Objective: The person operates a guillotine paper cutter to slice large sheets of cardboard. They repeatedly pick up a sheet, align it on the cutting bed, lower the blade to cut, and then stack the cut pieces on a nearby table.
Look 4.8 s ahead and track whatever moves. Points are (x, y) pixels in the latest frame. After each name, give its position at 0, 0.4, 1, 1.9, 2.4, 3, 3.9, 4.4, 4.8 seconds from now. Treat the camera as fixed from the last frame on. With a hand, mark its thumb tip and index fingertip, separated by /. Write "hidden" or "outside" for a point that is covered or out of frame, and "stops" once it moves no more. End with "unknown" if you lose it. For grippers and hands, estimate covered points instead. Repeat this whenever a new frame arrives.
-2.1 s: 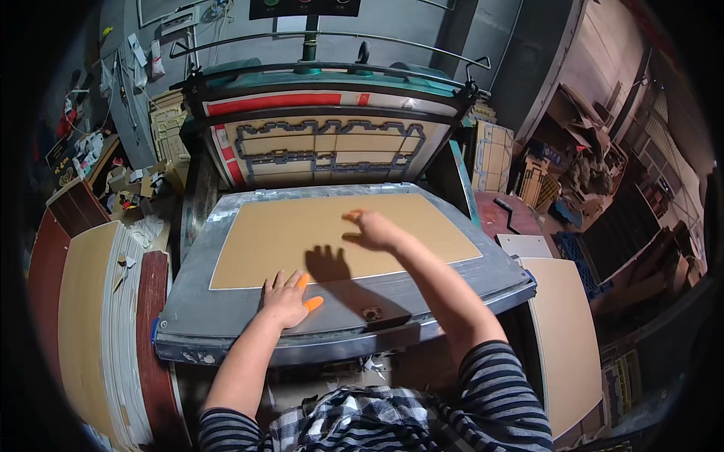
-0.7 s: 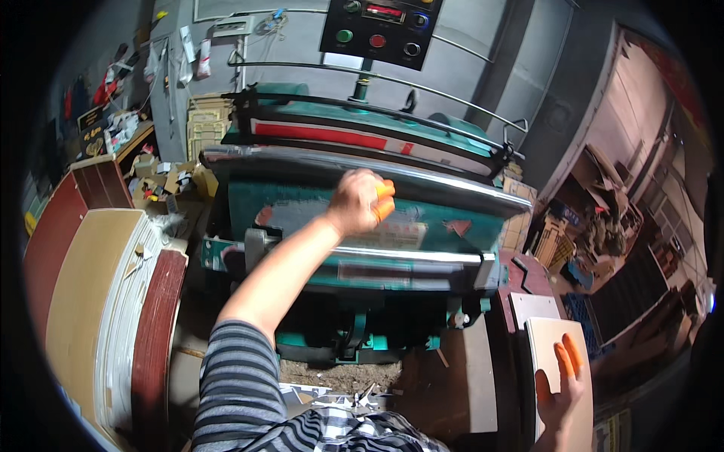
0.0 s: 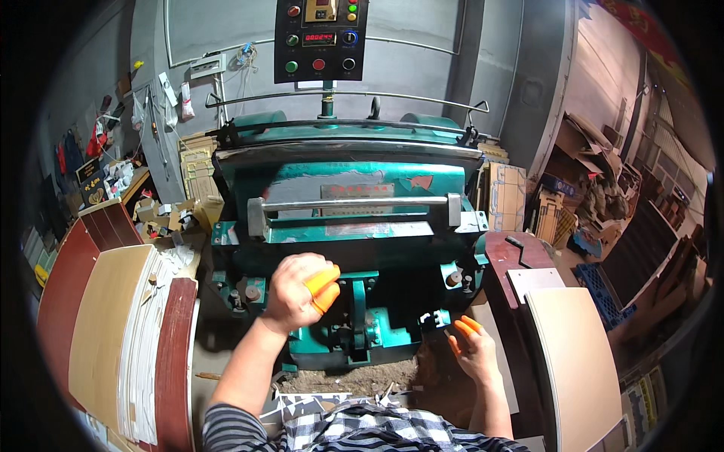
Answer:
large brown cardboard sheet: hidden hidden (360, 296) (183, 290) (82, 334) (106, 328) stops
large brown cardboard sheet: (577, 362) (577, 362) (577, 362) (577, 362) (577, 362) (577, 362) (604, 347) (465, 229) (379, 287)
left hand: (336, 286)/(334, 269) (345, 190)/(338, 164) (323, 359)/(297, 343) (88, 300)/(93, 288) (99, 427)/(92, 417) (132, 404)/(113, 389) (357, 311)/(364, 292) (353, 310)/(348, 282) (310, 336)/(298, 320)
right hand: (452, 339)/(459, 324) (508, 370)/(517, 359) (462, 339)/(468, 320) (289, 308)/(269, 291) (121, 312)/(112, 300) (298, 363)/(285, 350) (582, 371)/(587, 371) (543, 319)/(538, 301) (420, 342)/(420, 323)

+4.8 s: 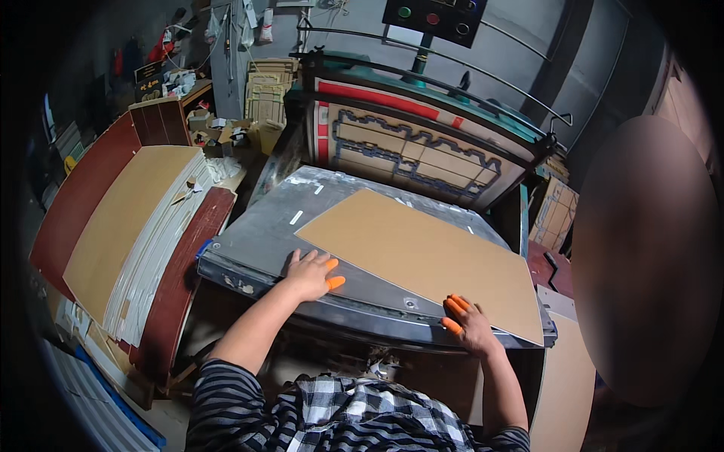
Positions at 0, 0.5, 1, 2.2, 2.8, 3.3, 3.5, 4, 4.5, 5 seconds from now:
large brown cardboard sheet: (424, 254) (419, 259) (396, 249) (394, 233) (401, 228) (407, 228) (400, 225) (385, 227) hidden hidden
left hand: (340, 280)/(333, 261) (357, 267)/(354, 237) (330, 279)/(317, 249) (334, 266)/(328, 245) (332, 251)/(326, 231) (374, 288)/(370, 261) (376, 290)/(367, 265) (382, 291)/(375, 266) (406, 126)/(404, 115) (402, 290)/(407, 283)
right hand: (443, 322)/(448, 303) (438, 340)/(446, 321) (456, 321)/(462, 301) (446, 294)/(455, 281) (427, 284)/(443, 270) (437, 227)/(450, 213) (450, 99)/(469, 71) (471, 44)/(470, 15) (542, 316)/(559, 291) (486, 373)/(496, 366)

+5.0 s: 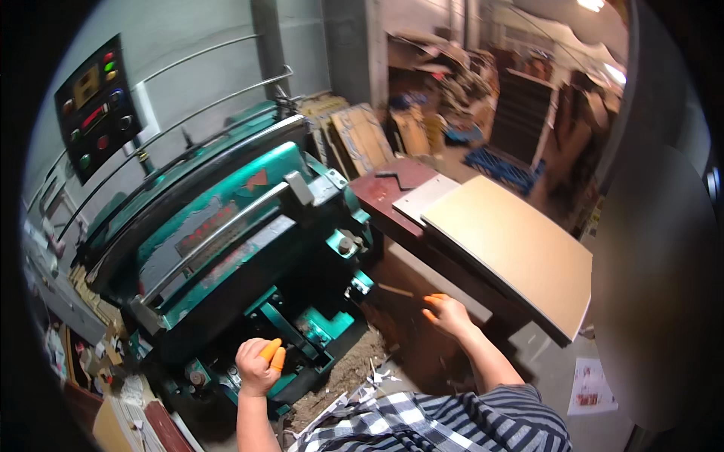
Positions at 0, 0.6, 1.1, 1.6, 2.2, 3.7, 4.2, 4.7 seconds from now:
large brown cardboard sheet: hidden hidden (241, 293) (262, 348) (156, 415) hidden hidden hidden
left hand: (282, 351)/(277, 344) (230, 365)/(207, 349) (209, 310)/(193, 299) (301, 418)/(264, 400) outside unknown
right hand: (425, 312)/(426, 299) (399, 313)/(395, 299) (439, 292)/(437, 284) (356, 337)/(334, 295) (242, 386)/(215, 384) outside (253, 429)/(234, 423) (502, 286)/(525, 261)

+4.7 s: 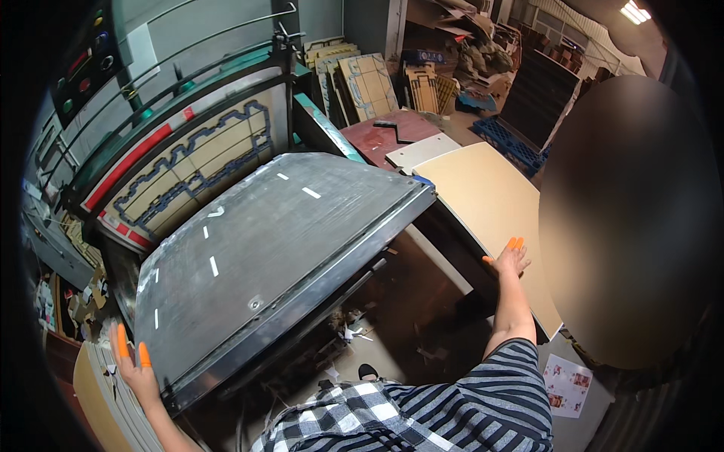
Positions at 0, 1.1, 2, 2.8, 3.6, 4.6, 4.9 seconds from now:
large brown cardboard sheet: (498, 215) (284, 127) (184, 285) (187, 255) (157, 268) hidden hidden
left hand: (136, 346)/(119, 326) (162, 328)/(141, 309) (197, 316)/(188, 305) (247, 311)/(228, 292) (254, 308)/(231, 290) (144, 169)/(138, 165) (227, 239)/(222, 232)
right hand: (487, 261)/(515, 240) (440, 190)/(423, 171) (283, 278)/(283, 252) (257, 267)/(260, 245) (126, 76)/(125, 45) (249, 253)/(217, 210) (442, 255)/(449, 236)

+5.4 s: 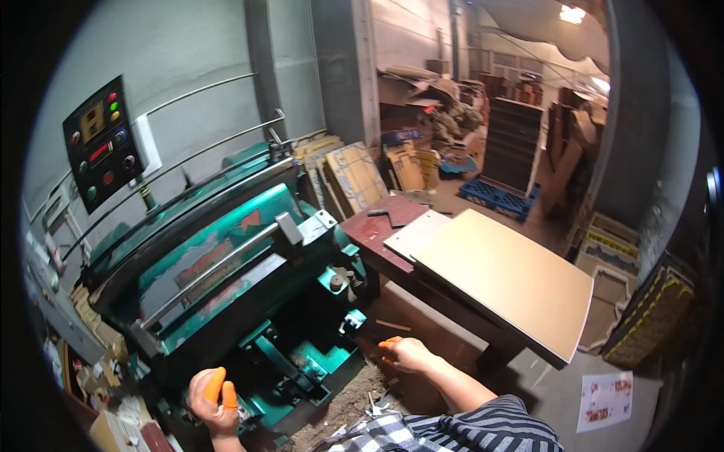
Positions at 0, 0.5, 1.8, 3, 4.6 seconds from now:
left hand: (231, 383)/(221, 373) (218, 306)/(197, 285) unknown
right hand: (386, 359)/(381, 345) (445, 355)/(445, 341) (223, 407)/(193, 399) outside unknown

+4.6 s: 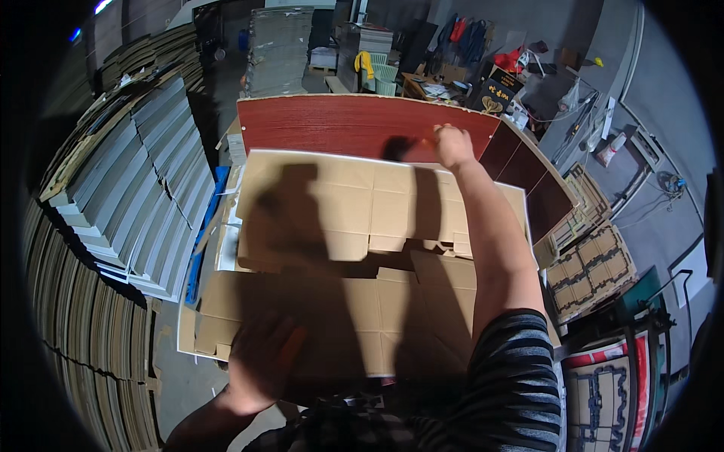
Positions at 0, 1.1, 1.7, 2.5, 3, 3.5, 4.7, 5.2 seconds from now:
large brown cardboard sheet: (362, 266) (404, 270) (387, 264) (383, 264) (382, 269) (386, 277) (386, 279) (383, 246)
left hand: (292, 351)/(296, 333) (308, 335)/(326, 313) (341, 199)/(345, 173) (352, 206)/(349, 187) (346, 205)/(346, 194) (350, 220)/(341, 208) (348, 228)/(346, 227) (341, 195)/(340, 190)
right hand: (421, 142)/(430, 136) (525, 304)/(523, 306) (519, 299)/(513, 296) (521, 314)/(504, 305) (496, 312)/(495, 306) (488, 317)/(487, 313) (439, 286)/(433, 281) (433, 247)/(431, 246)

